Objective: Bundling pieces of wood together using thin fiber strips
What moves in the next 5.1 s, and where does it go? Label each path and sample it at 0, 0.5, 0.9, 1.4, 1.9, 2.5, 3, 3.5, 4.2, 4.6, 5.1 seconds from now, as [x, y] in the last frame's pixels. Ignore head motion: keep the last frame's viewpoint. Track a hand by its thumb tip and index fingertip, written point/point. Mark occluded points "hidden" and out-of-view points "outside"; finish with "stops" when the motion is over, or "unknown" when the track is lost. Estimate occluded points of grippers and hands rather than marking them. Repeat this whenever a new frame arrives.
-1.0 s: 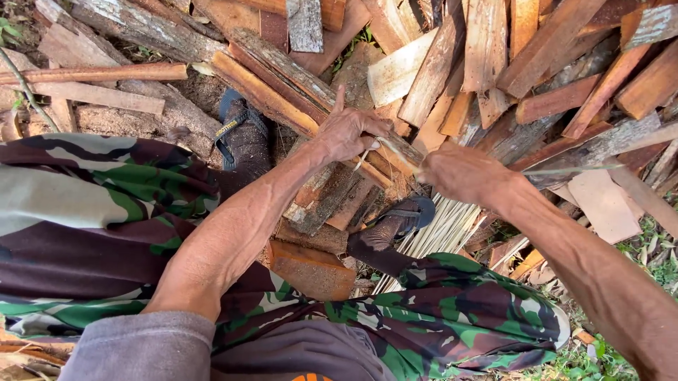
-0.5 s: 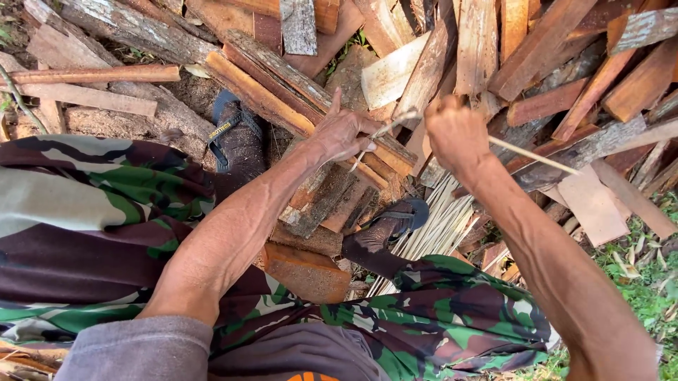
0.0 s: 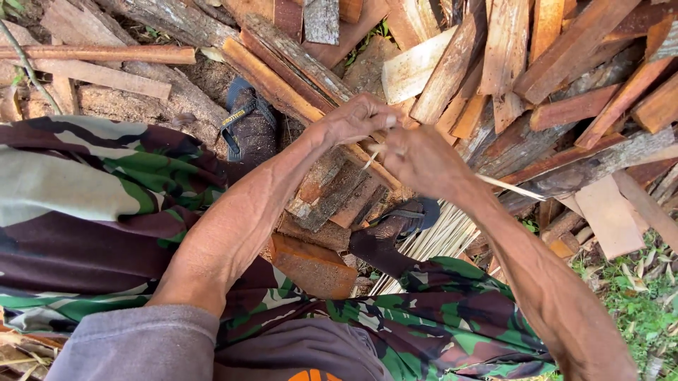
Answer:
bundle of split wood pieces: [316, 97] [321, 98] [319, 99] [301, 97] [304, 102] [304, 102] [311, 100] [319, 98] [314, 104] [313, 104] [326, 119]
thin pale fiber strip: [387, 146] [412, 122] [412, 149] [430, 158] [435, 134] [427, 121] [404, 123] [402, 125] [394, 129] [385, 134] [367, 147]
left hand: [396, 125]/[403, 123] [394, 138]/[396, 125] [393, 137]/[410, 136] [405, 156]/[407, 148] [414, 117]/[409, 132] [404, 102]/[392, 119] [363, 114]/[355, 119] [352, 96]/[342, 100] [336, 132]/[343, 132] [326, 132]/[334, 131] [256, 110]/[253, 101]
right hand: [393, 156]/[390, 165] [441, 129]/[440, 132] [424, 194]/[423, 185] [470, 190]/[470, 195] [443, 177]/[438, 178] [409, 147]/[418, 147] [399, 160]/[404, 167] [393, 153]/[399, 154] [409, 179]/[450, 149] [389, 190]/[420, 149] [400, 184]/[416, 154]

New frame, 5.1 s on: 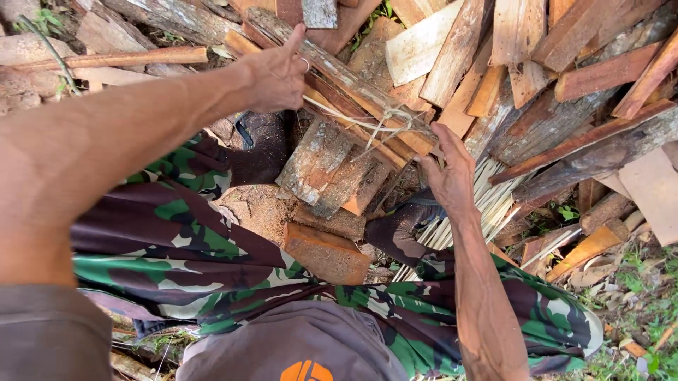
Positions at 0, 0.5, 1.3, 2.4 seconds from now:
bundle of split wood pieces: [334, 90] [312, 88] [289, 89] [349, 107]
thin pale fiber strip: [379, 123] [356, 128] [342, 168] [283, 72]
left hand: [270, 90]/[267, 81] [313, 127]/[298, 149] [253, 89]/[272, 87] [398, 106]/[388, 108]
right hand: [413, 157]/[429, 125] [323, 75]/[343, 62] [306, 122]/[329, 80] [406, 151]/[408, 177]

